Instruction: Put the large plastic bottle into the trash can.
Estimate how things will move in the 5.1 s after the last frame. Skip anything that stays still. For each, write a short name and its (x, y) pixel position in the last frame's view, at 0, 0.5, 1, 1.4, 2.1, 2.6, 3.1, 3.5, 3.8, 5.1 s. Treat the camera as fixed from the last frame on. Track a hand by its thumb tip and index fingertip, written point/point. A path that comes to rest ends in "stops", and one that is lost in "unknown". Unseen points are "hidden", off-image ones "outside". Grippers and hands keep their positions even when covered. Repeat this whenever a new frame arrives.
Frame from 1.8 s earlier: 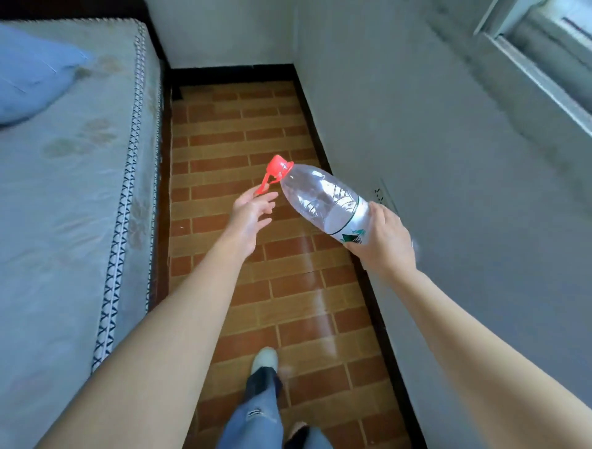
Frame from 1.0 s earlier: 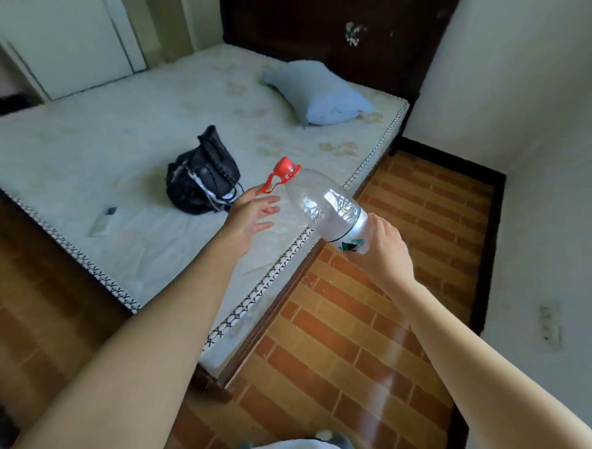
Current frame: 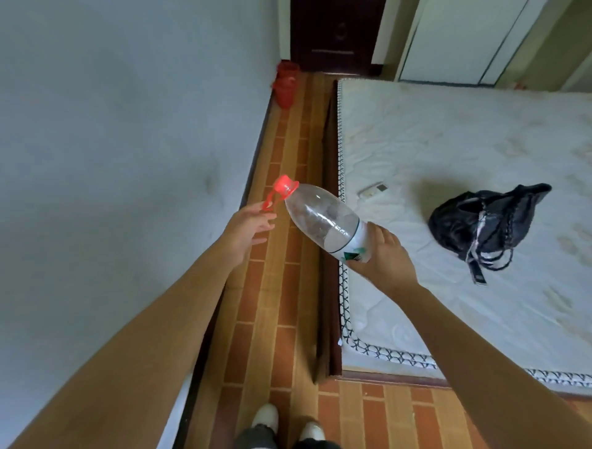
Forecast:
large clear plastic bottle with red cap and handle: (340, 233) (321, 210) (296, 145) (308, 113) (318, 60) (314, 33) (325, 18) (328, 10) (325, 7) outside
left hand: (274, 220)/(274, 205) (258, 199)/(260, 191) (250, 129)/(253, 126) (272, 96)/(273, 97) (288, 50)/(289, 50) (289, 21)/(291, 21) (304, 9)/(304, 10) (307, 4)/(307, 4) outside outside
right hand: (343, 259)/(366, 227) (324, 231)/(342, 199) (297, 160)/(315, 139) (308, 126)/(323, 109) (319, 69)/(329, 56) (314, 40)/(325, 30) (325, 24)/(333, 15) (329, 15)/(336, 7) (327, 13)/(333, 4) outside

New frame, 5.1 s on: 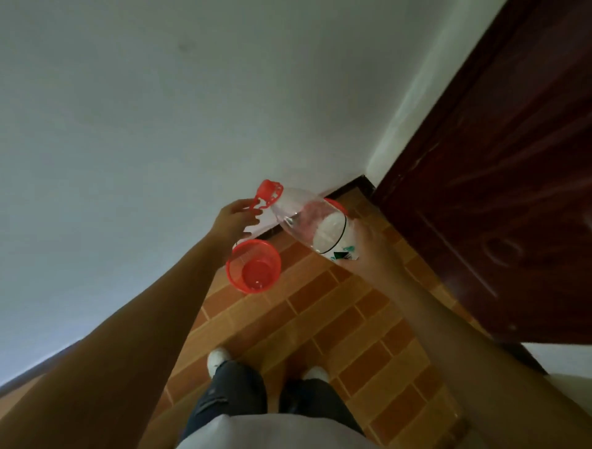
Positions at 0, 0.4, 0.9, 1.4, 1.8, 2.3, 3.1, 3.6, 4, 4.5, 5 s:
large clear plastic bottle with red cap and handle: (325, 231) (280, 239) (260, 249) (261, 261) (264, 262) (257, 251) (252, 264) (252, 266) (254, 271) stops
left hand: (254, 220)/(260, 204) (206, 241)/(208, 223) (211, 256)/(209, 240) (232, 273)/(223, 259) (236, 273)/(225, 264) (244, 287)/(224, 282) (238, 286)/(229, 277) (238, 286)/(230, 277) (225, 288)/(219, 279) (216, 254)/(210, 241) (330, 200)/(323, 173)
right hand: (335, 260)/(350, 220) (294, 263)/(301, 223) (272, 267)/(275, 240) (270, 275)/(270, 254) (272, 273)/(270, 256) (260, 265)/(264, 248) (251, 276)/(259, 264) (256, 274)/(259, 264) (263, 268)/(265, 256) (286, 241)/(282, 216) (411, 221)/(417, 188)

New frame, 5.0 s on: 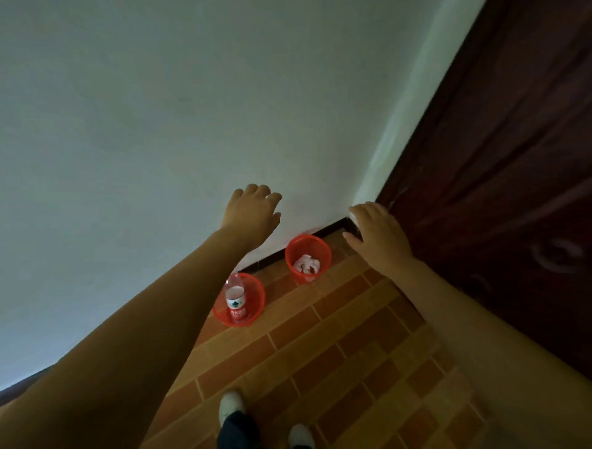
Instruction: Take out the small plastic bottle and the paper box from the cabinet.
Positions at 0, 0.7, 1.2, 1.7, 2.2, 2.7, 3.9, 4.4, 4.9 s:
left hand: (279, 210)/(277, 191) (464, 283)/(475, 265) outside outside unknown
right hand: (345, 230)/(351, 206) (554, 415)/(591, 402) outside unknown

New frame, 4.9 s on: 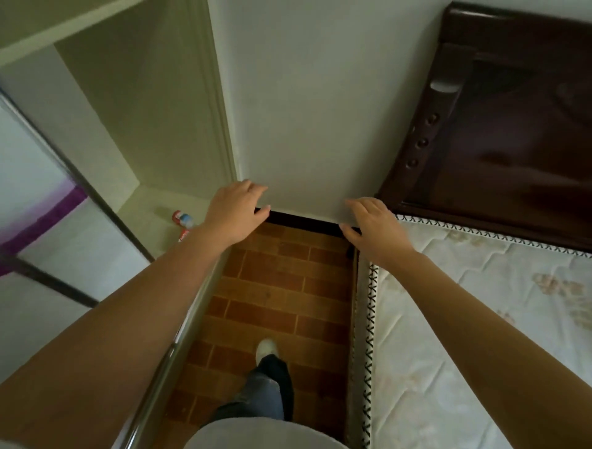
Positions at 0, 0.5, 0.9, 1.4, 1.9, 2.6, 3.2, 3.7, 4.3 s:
small clear plastic bottle with red cap: (185, 220) (185, 220) (185, 220) (185, 220) (185, 220) (185, 220) (185, 220) (188, 222) (187, 199)
small red and white paper drink box: (183, 235) (183, 235) (183, 235) (183, 235) (183, 235) (183, 235) (183, 235) (186, 241) (176, 222)
left hand: (269, 203)/(265, 184) (242, 128)/(239, 117) (221, 109)/(213, 106) (189, 111)/(173, 109) (168, 139)/(153, 139) (194, 229)/(183, 229) (191, 242)/(174, 238) (191, 244)/(176, 241) (181, 227)/(163, 225)
right hand: (342, 222)/(348, 201) (300, 130)/(303, 116) (273, 101)/(269, 91) (232, 90)/(222, 85) (200, 118)/(190, 112) (208, 208)/(199, 204) (203, 217)/(189, 216) (197, 222)/(182, 226) (197, 199)/(179, 197)

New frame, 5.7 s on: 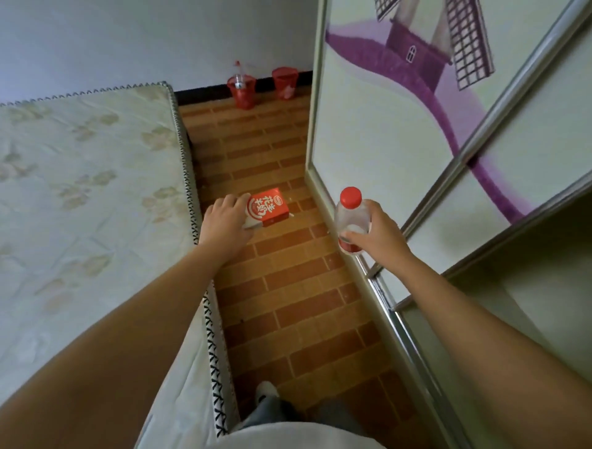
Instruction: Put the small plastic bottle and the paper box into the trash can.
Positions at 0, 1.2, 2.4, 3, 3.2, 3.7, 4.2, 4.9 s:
small clear plastic bottle with red cap: (352, 223) (276, 145) (241, 33) (245, 2) outside outside outside outside
small red and white paper drink box: (259, 210) (200, 148) (194, 35) (203, 6) (206, 0) outside outside outside
left hand: (263, 223)/(246, 189) (202, 160)/(186, 135) (193, 42)/(184, 27) (203, 12)/outside (206, 6)/outside outside outside outside
right hand: (342, 228)/(356, 202) (268, 150)/(277, 129) (236, 33)/(244, 27) (241, 4)/outside outside outside outside outside

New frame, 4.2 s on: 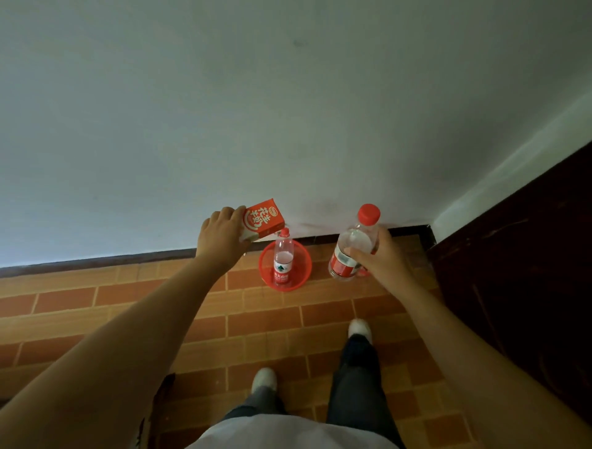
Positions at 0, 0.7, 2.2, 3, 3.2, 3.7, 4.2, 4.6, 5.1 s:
small clear plastic bottle with red cap: (353, 244) (359, 177) (301, 259) (298, 262) (298, 264) stops
small red and white paper drink box: (256, 222) (283, 202) (274, 274) (277, 275) (277, 274) (282, 274) (287, 273) (290, 275) (290, 278)
left hand: (256, 239)/(243, 205) (294, 211)/(266, 198) (283, 277)/(264, 274) (285, 276)/(266, 273) (284, 276)/(266, 273) (289, 275)/(272, 273) (292, 272)/(280, 272) (296, 273)/(283, 266) (295, 274)/(275, 265)
right hand: (343, 244)/(357, 230) (356, 180)/(354, 162) (298, 263)/(299, 249) (297, 258)/(301, 248) (297, 263)/(301, 255) (300, 258)/(300, 249) (306, 261)/(302, 249) stops

